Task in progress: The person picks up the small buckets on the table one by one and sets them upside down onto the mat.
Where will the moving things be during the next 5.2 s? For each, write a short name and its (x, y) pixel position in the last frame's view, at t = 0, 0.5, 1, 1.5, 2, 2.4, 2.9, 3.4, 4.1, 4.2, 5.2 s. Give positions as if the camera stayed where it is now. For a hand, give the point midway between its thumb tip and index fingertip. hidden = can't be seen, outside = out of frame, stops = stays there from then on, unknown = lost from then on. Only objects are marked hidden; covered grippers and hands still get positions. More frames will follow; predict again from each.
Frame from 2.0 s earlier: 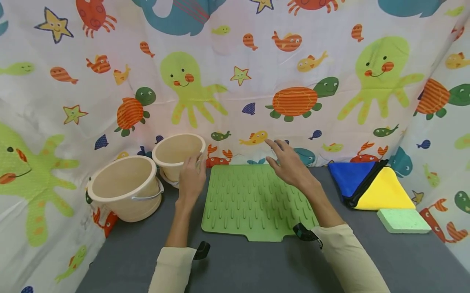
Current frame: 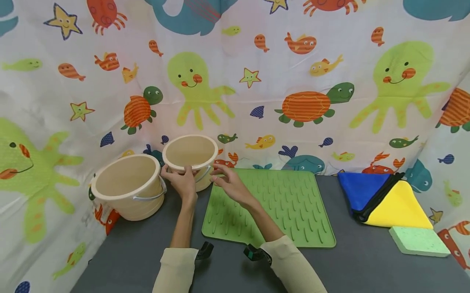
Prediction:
smaller cream plastic bucket: (191, 162) (198, 147) (221, 144) (233, 147) (233, 153) (233, 151) (232, 151) (232, 167) (235, 183) stops
left hand: (181, 163) (191, 162) (221, 166) (216, 168) (204, 157) (209, 149) (219, 161) (219, 193) (216, 191) (211, 181) (222, 175)
right hand: (214, 170) (222, 162) (245, 159) (257, 159) (262, 163) (259, 164) (259, 173) (256, 191) (251, 214) (251, 215) (251, 174)

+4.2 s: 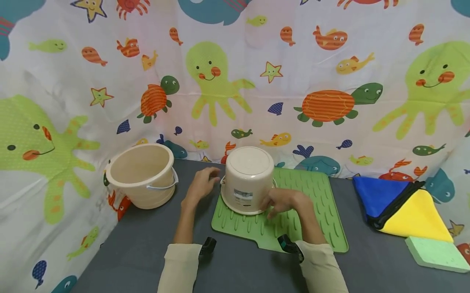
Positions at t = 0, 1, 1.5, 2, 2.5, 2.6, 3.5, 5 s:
larger cream plastic bucket: (142, 176) (142, 176) (142, 176) (142, 176) (142, 176) (142, 176) (144, 176) (177, 172)
left hand: (223, 176) (236, 171) (239, 171) (235, 169) (226, 169) (219, 167) (141, 166) (153, 172)
right hand: (264, 213) (266, 172) (265, 172) stops

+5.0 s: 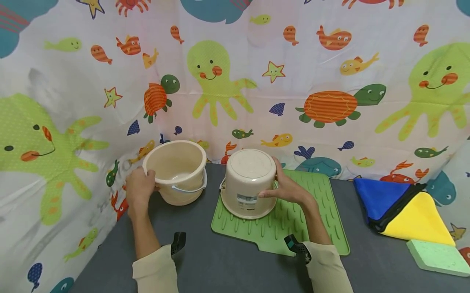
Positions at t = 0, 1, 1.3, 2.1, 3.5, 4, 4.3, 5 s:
larger cream plastic bucket: (177, 172) (170, 164) (163, 155) (206, 149) (335, 164) (336, 139) (333, 145) (319, 189)
left hand: (153, 172) (142, 165) (134, 158) (160, 140) (310, 163) (312, 164) (310, 167) (304, 217)
right hand: (264, 173) (270, 172) (279, 167) (313, 149) (367, 171) (355, 175) (345, 180) (335, 221)

